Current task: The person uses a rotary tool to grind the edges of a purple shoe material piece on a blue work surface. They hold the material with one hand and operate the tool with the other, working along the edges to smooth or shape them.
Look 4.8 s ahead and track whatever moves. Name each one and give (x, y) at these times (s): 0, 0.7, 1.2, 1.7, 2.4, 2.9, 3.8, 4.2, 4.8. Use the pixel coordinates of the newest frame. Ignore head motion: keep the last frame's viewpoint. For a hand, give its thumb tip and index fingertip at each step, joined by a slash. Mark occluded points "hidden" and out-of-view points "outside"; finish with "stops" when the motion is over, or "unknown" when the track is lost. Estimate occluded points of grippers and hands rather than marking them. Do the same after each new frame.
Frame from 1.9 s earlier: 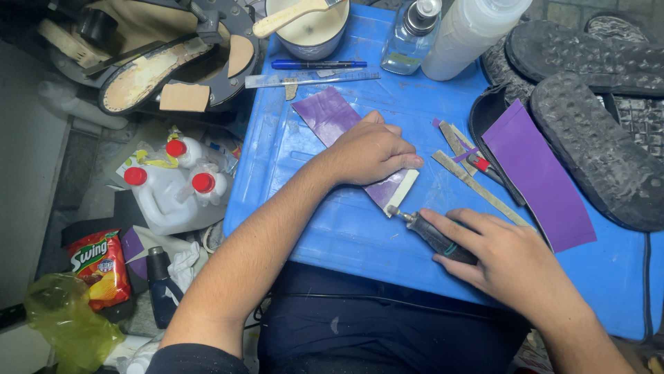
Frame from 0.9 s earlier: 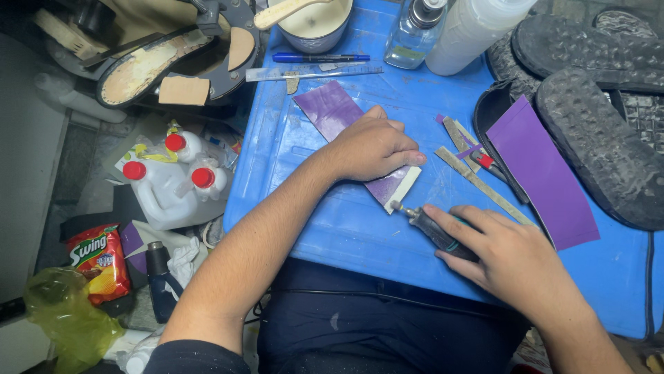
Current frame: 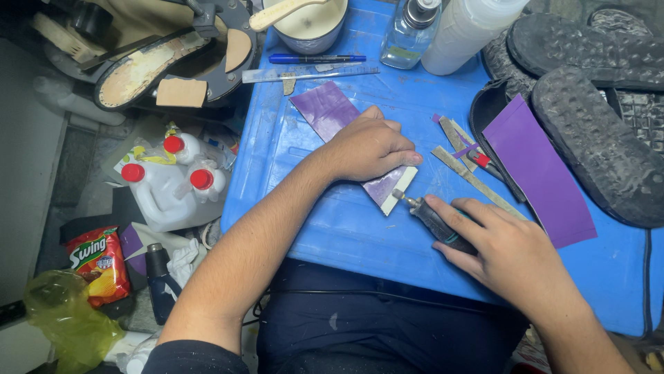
glossy purple material strip with pale end: (354, 145) (350, 150) (345, 184) (361, 170) (363, 186) (353, 184) (361, 172) stops
teal and black Makita rotary tool: (452, 229) (485, 237) (491, 209) (484, 211) (483, 211) (484, 205) (487, 210) (487, 214) (484, 226)
left hand: (418, 163)/(406, 167) (417, 168)/(409, 159) (367, 122)/(359, 126) (342, 158)/(334, 115) (400, 228)/(409, 180) (401, 192)/(404, 177) (420, 174)/(414, 172) (422, 170)/(414, 169) (432, 168)/(417, 169)
right hand: (438, 248)/(423, 194) (470, 265)/(469, 204) (512, 192)/(468, 156) (495, 187)/(459, 159) (491, 180)/(458, 157) (493, 177)/(467, 156) (501, 181)/(468, 160) (503, 184)/(469, 161) (462, 251)/(453, 193)

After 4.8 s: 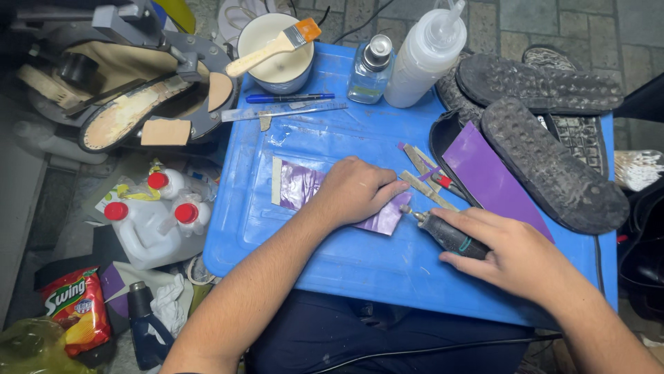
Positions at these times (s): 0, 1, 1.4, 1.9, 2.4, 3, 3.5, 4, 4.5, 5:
teal and black Makita rotary tool: (459, 238) (456, 238) (454, 242) (452, 242) (451, 241) (449, 247) stops
right hand: (441, 263)/(429, 209) (438, 260)/(430, 209) (434, 264)/(426, 214) (436, 263)/(427, 214) (430, 261)/(426, 211) (428, 265)/(423, 215) (431, 268)/(423, 217) (430, 265)/(424, 215) (428, 269)/(419, 222) (428, 266)/(422, 216)

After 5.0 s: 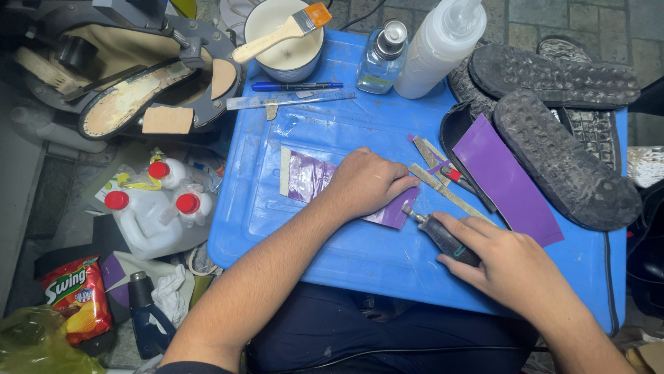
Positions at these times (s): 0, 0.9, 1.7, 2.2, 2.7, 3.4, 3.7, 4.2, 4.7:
left hand: (417, 186)/(403, 184) (417, 187)/(403, 184) (418, 186)/(403, 183) (419, 183)/(397, 181) (417, 185)/(398, 182) (417, 183)/(396, 182) (417, 183)/(397, 182) (417, 183)/(398, 182) (392, 202)/(397, 194)
right hand: (437, 261)/(432, 211) (435, 260)/(433, 209) (431, 271)/(424, 221) (444, 269)/(434, 219) (433, 267)/(427, 218) (432, 273)/(422, 225) (432, 272)/(422, 224) (438, 266)/(433, 216) (452, 254)/(447, 206)

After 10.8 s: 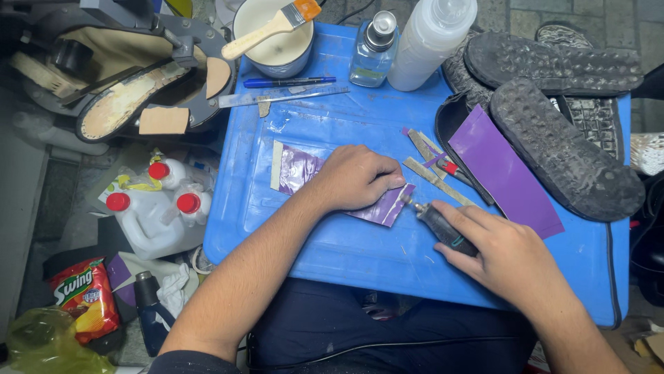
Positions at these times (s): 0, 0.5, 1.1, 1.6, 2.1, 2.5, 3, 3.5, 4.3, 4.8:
teal and black Makita rotary tool: (454, 232) (454, 235) (451, 233) (454, 239) (456, 237) (454, 240) (451, 240) (454, 238) (448, 249) (455, 242)
left hand: (401, 181)/(398, 182) (401, 183)/(398, 182) (401, 182)/(399, 182) (402, 183)/(398, 182) (402, 183)/(398, 182) (402, 183)/(398, 182) (401, 183)/(398, 183) (402, 182)/(398, 182) (403, 182)/(397, 182) (417, 185)/(400, 186)
right hand: (435, 250)/(433, 200) (435, 252)/(431, 202) (435, 251)/(428, 201) (437, 257)/(428, 210) (438, 254)/(432, 206) (433, 258)/(428, 211) (430, 258)/(427, 210) (436, 255)/(431, 204) (430, 267)/(424, 221) (439, 260)/(432, 211)

